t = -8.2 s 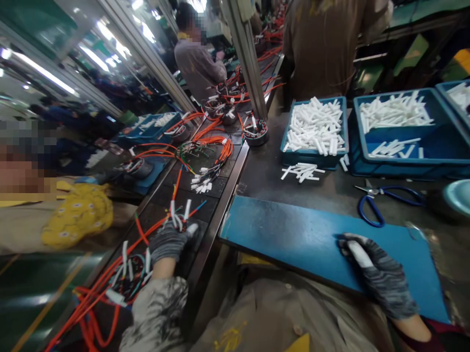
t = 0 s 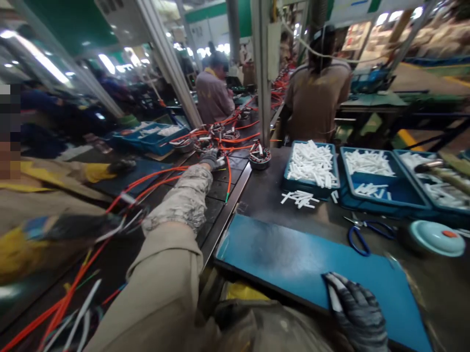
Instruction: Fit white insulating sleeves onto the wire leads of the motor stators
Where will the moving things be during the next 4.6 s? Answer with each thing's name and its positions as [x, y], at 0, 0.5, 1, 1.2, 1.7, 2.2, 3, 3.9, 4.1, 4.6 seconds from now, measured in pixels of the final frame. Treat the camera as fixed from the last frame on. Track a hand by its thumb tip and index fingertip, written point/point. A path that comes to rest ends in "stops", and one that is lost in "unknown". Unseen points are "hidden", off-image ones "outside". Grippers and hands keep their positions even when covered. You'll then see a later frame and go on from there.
motor stator with orange leads: [215, 161] [224, 190] [237, 229] [269, 245] [289, 238] [287, 242] [286, 246] [286, 249] [287, 246] [287, 226]
right hand: [335, 290]/[326, 276] [335, 291]/[326, 275] [332, 288]/[327, 275] [312, 277]/[314, 258] [318, 239]/[309, 224] [322, 237]/[311, 222] [286, 221]/[283, 226] [299, 230]/[297, 228] [304, 224]/[300, 223] [298, 203]/[295, 198]

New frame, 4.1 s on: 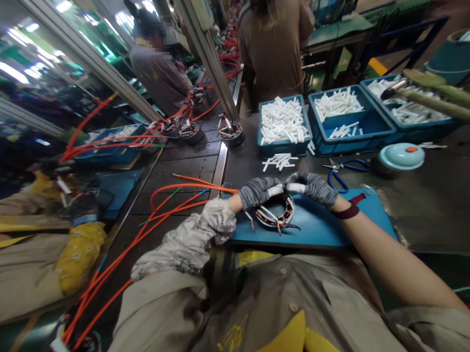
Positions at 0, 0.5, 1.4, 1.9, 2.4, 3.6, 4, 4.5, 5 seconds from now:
motor stator with orange leads: [274, 208] [272, 192] [275, 193] [274, 196] [272, 198] [275, 196] [272, 199] [214, 194] [156, 198]
white insulating sleeve: hidden hidden [301, 192] [293, 191] [295, 191] [295, 191] [297, 192] [223, 177] hidden
white insulating sleeve: hidden hidden hidden hidden [296, 159] [291, 226] [303, 235] [242, 184] hidden
left hand: [283, 189]/[282, 191] [263, 195]/[270, 188] [272, 206]/[276, 198] [272, 202]/[278, 193] [268, 227]/[274, 219] [272, 229]/[288, 224] [275, 220]/[278, 198] [233, 204]/[225, 190] [190, 199]/[182, 184]
right hand: [285, 184]/[283, 184] [278, 167]/[274, 163] [299, 201]/[292, 195] [286, 176]/[287, 183] [300, 162]/[296, 158] [293, 220]/[289, 233] [338, 208]/[332, 207] [333, 213]/[328, 209] [331, 212]/[326, 210]

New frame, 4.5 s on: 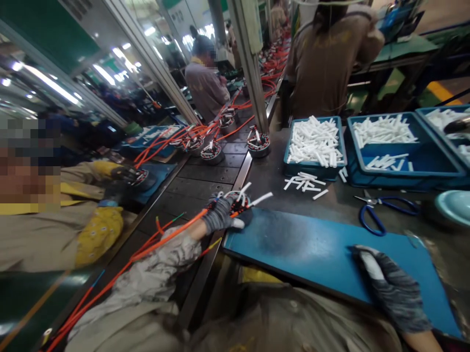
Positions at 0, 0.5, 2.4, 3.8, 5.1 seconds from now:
motor stator with orange leads: [235, 207] [184, 203] [181, 231] stops
motor stator with orange leads: [211, 154] [211, 154] [276, 225] [293, 218] [293, 215]
white insulating sleeve: hidden hidden hidden [318, 184] [312, 221]
left hand: [249, 217]/[244, 201] [211, 203]/[207, 188] [286, 235]/[289, 221] [272, 214]/[275, 205] [293, 222]/[296, 219]
right hand: [362, 256]/[356, 249] [360, 255]/[354, 250] [354, 253]/[347, 247] [318, 195]/[313, 191] [319, 215]/[314, 223]

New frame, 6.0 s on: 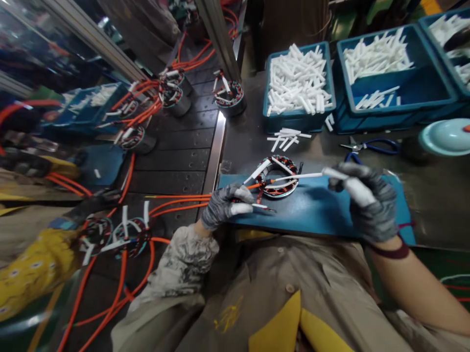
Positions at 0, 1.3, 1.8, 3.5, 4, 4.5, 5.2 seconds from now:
motor stator with orange leads: [279, 177] [291, 178] [281, 180] [111, 230] stops
motor stator with orange leads: [175, 100] [175, 100] [175, 100] hidden hidden hidden [303, 210]
white insulating sleeve: [310, 176] [308, 171] [305, 167] hidden hidden hidden hidden
white insulating sleeve: hidden [281, 205] [292, 208] hidden hidden hidden hidden
left hand: [258, 209]/[254, 204] [274, 206]/[277, 202] [277, 201]/[284, 183] unknown
right hand: [332, 190]/[324, 181] [287, 194]/[279, 216] [341, 197]/[335, 194] [330, 197]/[323, 193] [328, 198]/[321, 193] [329, 198]/[324, 193] [319, 186]/[303, 181]

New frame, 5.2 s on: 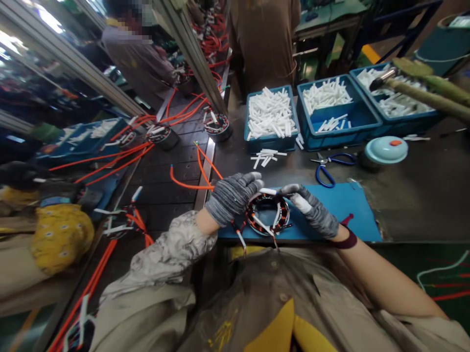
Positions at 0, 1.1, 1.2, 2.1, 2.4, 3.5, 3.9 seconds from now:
motor stator with orange leads: [267, 212] [263, 217] [263, 216] [269, 214] [269, 215] [261, 199] [261, 200]
white insulating sleeve: hidden hidden hidden hidden hidden [288, 180] [308, 191]
left hand: [260, 192]/[263, 185] [250, 200]/[253, 201] [252, 198]/[252, 200] [264, 201]/[257, 198] [270, 193]/[264, 191] [262, 208]/[269, 199] [260, 209]/[270, 202]
right hand: [289, 195]/[279, 192] [253, 198]/[257, 206] [252, 198]/[258, 201] [272, 199]/[272, 197] [275, 187]/[273, 181] [295, 172]/[290, 168] [307, 195]/[304, 189]

